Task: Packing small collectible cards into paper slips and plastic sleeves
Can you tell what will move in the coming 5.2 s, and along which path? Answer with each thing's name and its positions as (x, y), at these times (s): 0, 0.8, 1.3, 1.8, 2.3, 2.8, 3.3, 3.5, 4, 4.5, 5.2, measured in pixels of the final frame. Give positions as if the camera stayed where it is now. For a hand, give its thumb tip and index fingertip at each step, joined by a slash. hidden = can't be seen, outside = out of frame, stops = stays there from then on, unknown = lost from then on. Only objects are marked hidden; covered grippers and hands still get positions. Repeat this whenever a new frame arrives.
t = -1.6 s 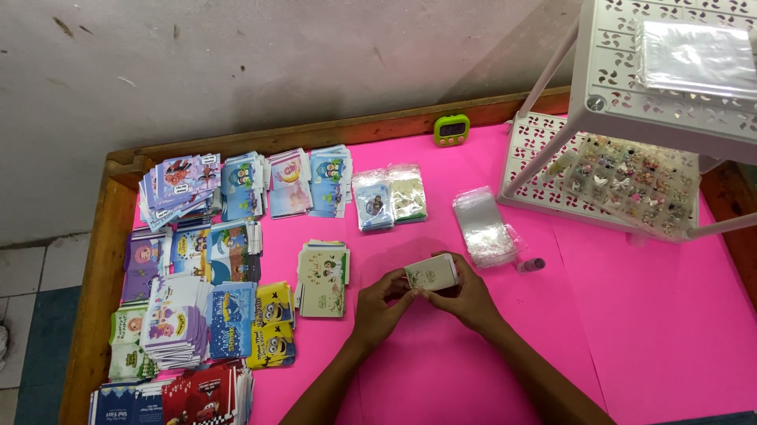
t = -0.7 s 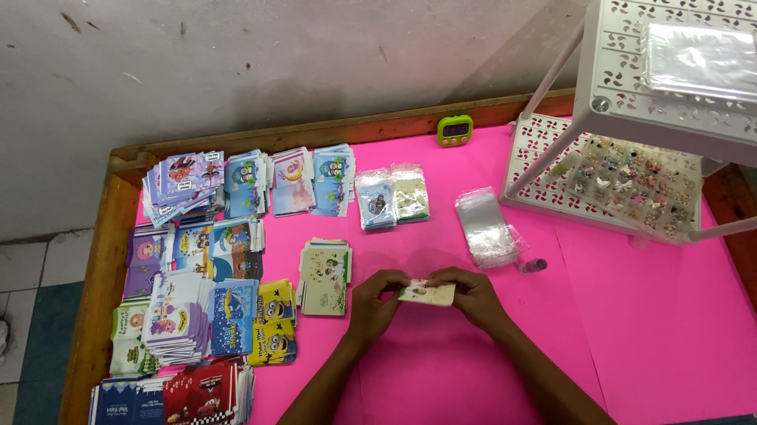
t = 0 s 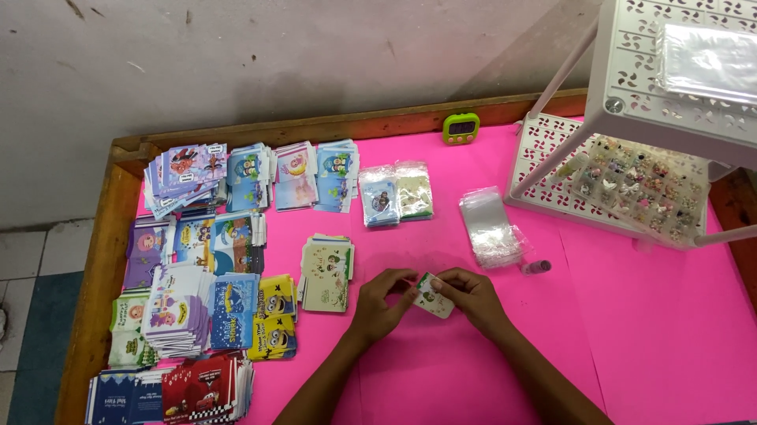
folded cream and green paper envelope: (434, 297) (430, 306) (430, 310) (406, 288) (430, 311) (419, 302) (408, 284) (428, 287) (427, 273) (431, 274) (427, 281)
left hand: (415, 286)/(416, 272) (424, 285)/(421, 280) (416, 280)/(420, 284) (386, 267)/(390, 270) (418, 283)/(418, 284) (402, 274)/(404, 277) (387, 265)/(391, 270) (401, 281)/(400, 288) (411, 279)/(411, 279) (422, 286)/(410, 276) (418, 291)/(411, 272)
right hand: (435, 286)/(431, 283) (428, 289)/(424, 286) (428, 291)/(424, 292) (434, 287)/(435, 291) (431, 291)/(424, 287) (432, 292)/(433, 295) (426, 294)/(427, 281) (439, 277)/(442, 274) (428, 295)/(433, 266) stops

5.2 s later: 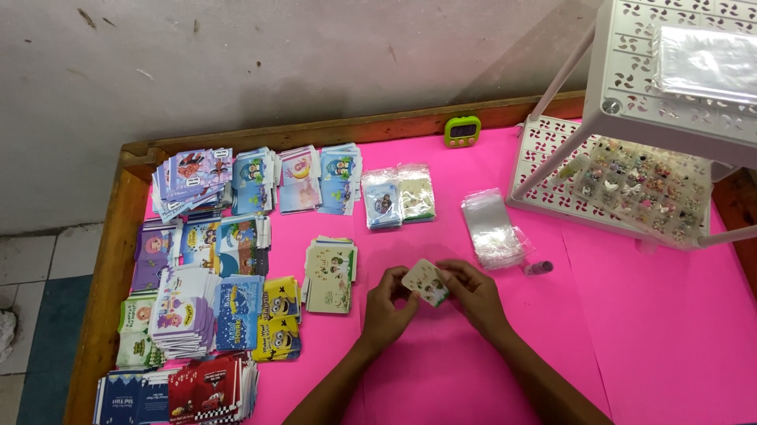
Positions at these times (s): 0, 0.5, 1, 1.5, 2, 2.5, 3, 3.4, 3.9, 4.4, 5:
folded cream and green paper envelope: (427, 282) (421, 302) (413, 288) (424, 271) (414, 278) (425, 308) (410, 294) (418, 283) (424, 312) (412, 301) (413, 290)
left hand: (418, 292)/(411, 273) (412, 281)/(412, 286) (399, 275)/(401, 278) (402, 273)/(390, 257) (415, 284)/(394, 254) (419, 286)/(419, 288) (397, 270)/(400, 280) (432, 304)/(430, 305) (416, 284)/(414, 287) (397, 275)/(400, 283) (392, 266)/(399, 272)
right hand: (444, 277)/(438, 265) (428, 293)/(424, 290) (431, 286)/(431, 279) (443, 280)/(441, 275) (444, 280)/(435, 263) (429, 293)/(423, 290) (432, 290)/(429, 290) (436, 286)/(430, 277) (426, 294)/(421, 291) (432, 295)/(429, 299) (429, 295)/(428, 287)

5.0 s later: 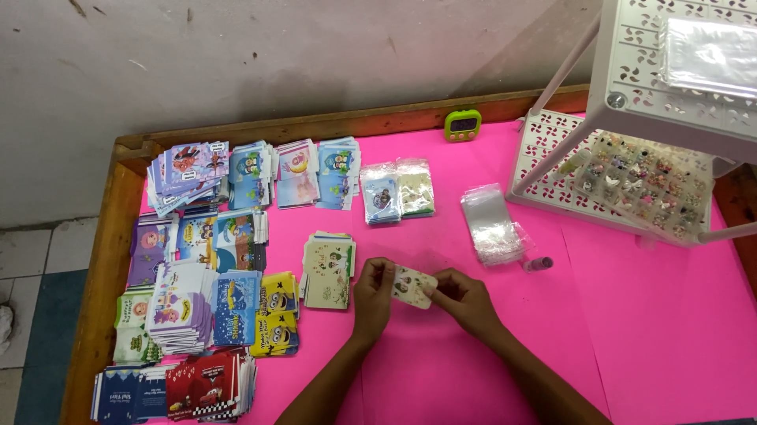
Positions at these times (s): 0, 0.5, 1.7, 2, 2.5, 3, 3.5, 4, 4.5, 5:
folded cream and green paper envelope: (413, 287) (433, 272) (424, 273) (429, 281) (436, 273) (419, 277) (423, 280) (448, 269) (431, 281) (431, 282)
clear plastic sleeve: hidden hidden (486, 221) (488, 222) (487, 225) (412, 275) (396, 262) (392, 266) (405, 268) (416, 275)
left hand: (392, 263)/(398, 269) (420, 280)/(415, 278) (409, 277)/(400, 273) (412, 280)/(406, 274) (428, 302)/(424, 273) (390, 274)/(402, 264) (393, 275)/(392, 256) (387, 270)/(390, 255) (397, 276)/(397, 257) (405, 281)/(404, 261)
right hand: (428, 292)/(428, 284) (427, 290)/(442, 258) (478, 253)/(482, 239) (466, 256)/(485, 237) (467, 262)/(479, 237) (432, 294)/(423, 273) (428, 287)/(437, 264) (462, 272)/(468, 260) (445, 282)/(445, 268) (444, 285)/(446, 269)

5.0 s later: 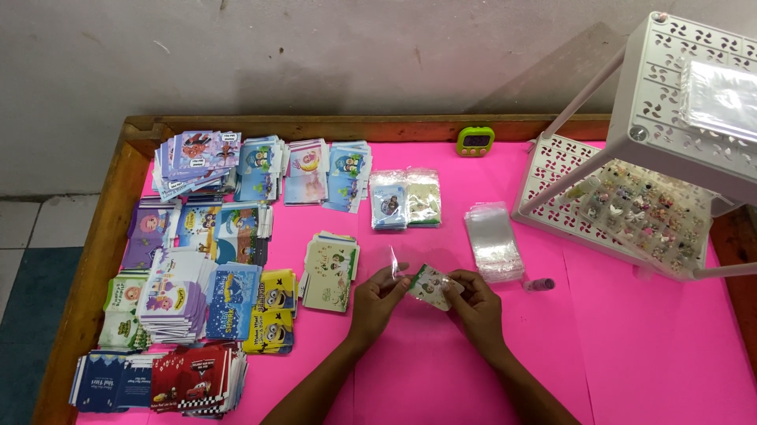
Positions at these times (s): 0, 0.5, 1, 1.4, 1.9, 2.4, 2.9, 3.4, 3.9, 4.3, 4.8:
folded cream and green paper envelope: (433, 288) (422, 277) (423, 281) (424, 281) (420, 284) (430, 276) stops
left hand: (408, 285)/(407, 265) (400, 279)/(397, 266) (405, 284)/(406, 275) (408, 282)/(406, 276) (413, 289)/(411, 285) (405, 282)/(407, 269) (406, 279)/(399, 261) (406, 283)/(402, 268) (403, 279)/(402, 277) (402, 276)/(402, 272) (398, 275)/(401, 270)
right hand: (445, 292)/(448, 276) (444, 293)/(444, 282) (446, 291)/(446, 280) (444, 289)/(444, 280) (443, 291)/(443, 281) (445, 288)/(448, 288) stops

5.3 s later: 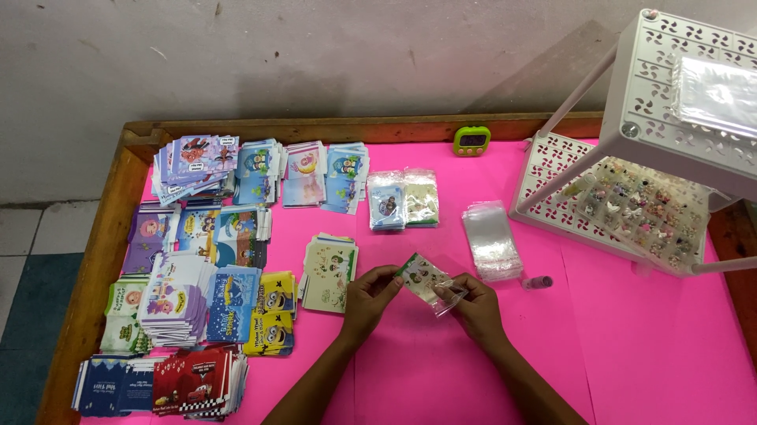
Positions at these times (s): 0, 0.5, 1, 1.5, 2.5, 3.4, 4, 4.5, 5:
folded cream and green paper envelope: (425, 280) (405, 272) (432, 280) (427, 278) (432, 276) (426, 264) (422, 201) (418, 202) (416, 205)
clear plastic sleeve: (429, 283) (409, 267) (433, 273) (427, 272) (432, 272) (426, 261) (422, 196) (418, 197) (416, 200)
left hand: (401, 279)/(402, 272) (409, 292)/(408, 278) (414, 294)/(415, 284) (412, 291)/(412, 282) (418, 297)/(417, 282) (413, 289)/(410, 276) (417, 289)/(414, 273) (418, 290)/(417, 277) (420, 293)/(420, 278)
right hand: (434, 292)/(444, 292) (454, 284)/(441, 272) (446, 290)/(442, 286) (443, 291)/(439, 285) (432, 302)/(436, 281) (444, 291)/(449, 276) (444, 221)/(449, 211) (428, 225)/(444, 209) (425, 229)/(436, 208)

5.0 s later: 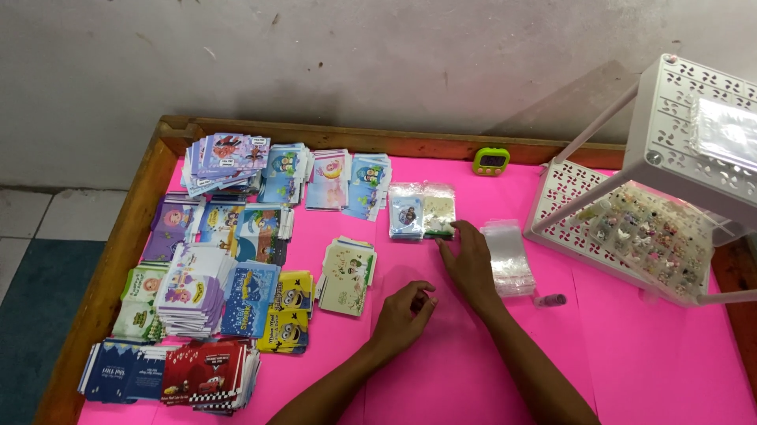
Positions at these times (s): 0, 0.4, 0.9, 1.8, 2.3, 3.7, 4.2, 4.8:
unfolded cream paper envelope with white back: (345, 279) (345, 279) (343, 270) (397, 280) (419, 328) (422, 293) stops
small glue stick: (551, 301) (551, 301) (551, 301) (551, 301) (551, 301) (465, 315) (462, 314) (451, 328)
left hand: (433, 304)/(434, 289) (401, 281)/(401, 276) (365, 277)/(358, 267) (400, 285)/(394, 285) (423, 308)/(420, 302) (426, 310)/(429, 288) stops
right hand: (440, 244)/(452, 224) (434, 307)/(440, 295) (431, 306)/(435, 297) (435, 304)/(439, 294) (437, 315)/(434, 300) (452, 318)/(461, 300) (451, 314)/(458, 301) (439, 331)/(443, 319)

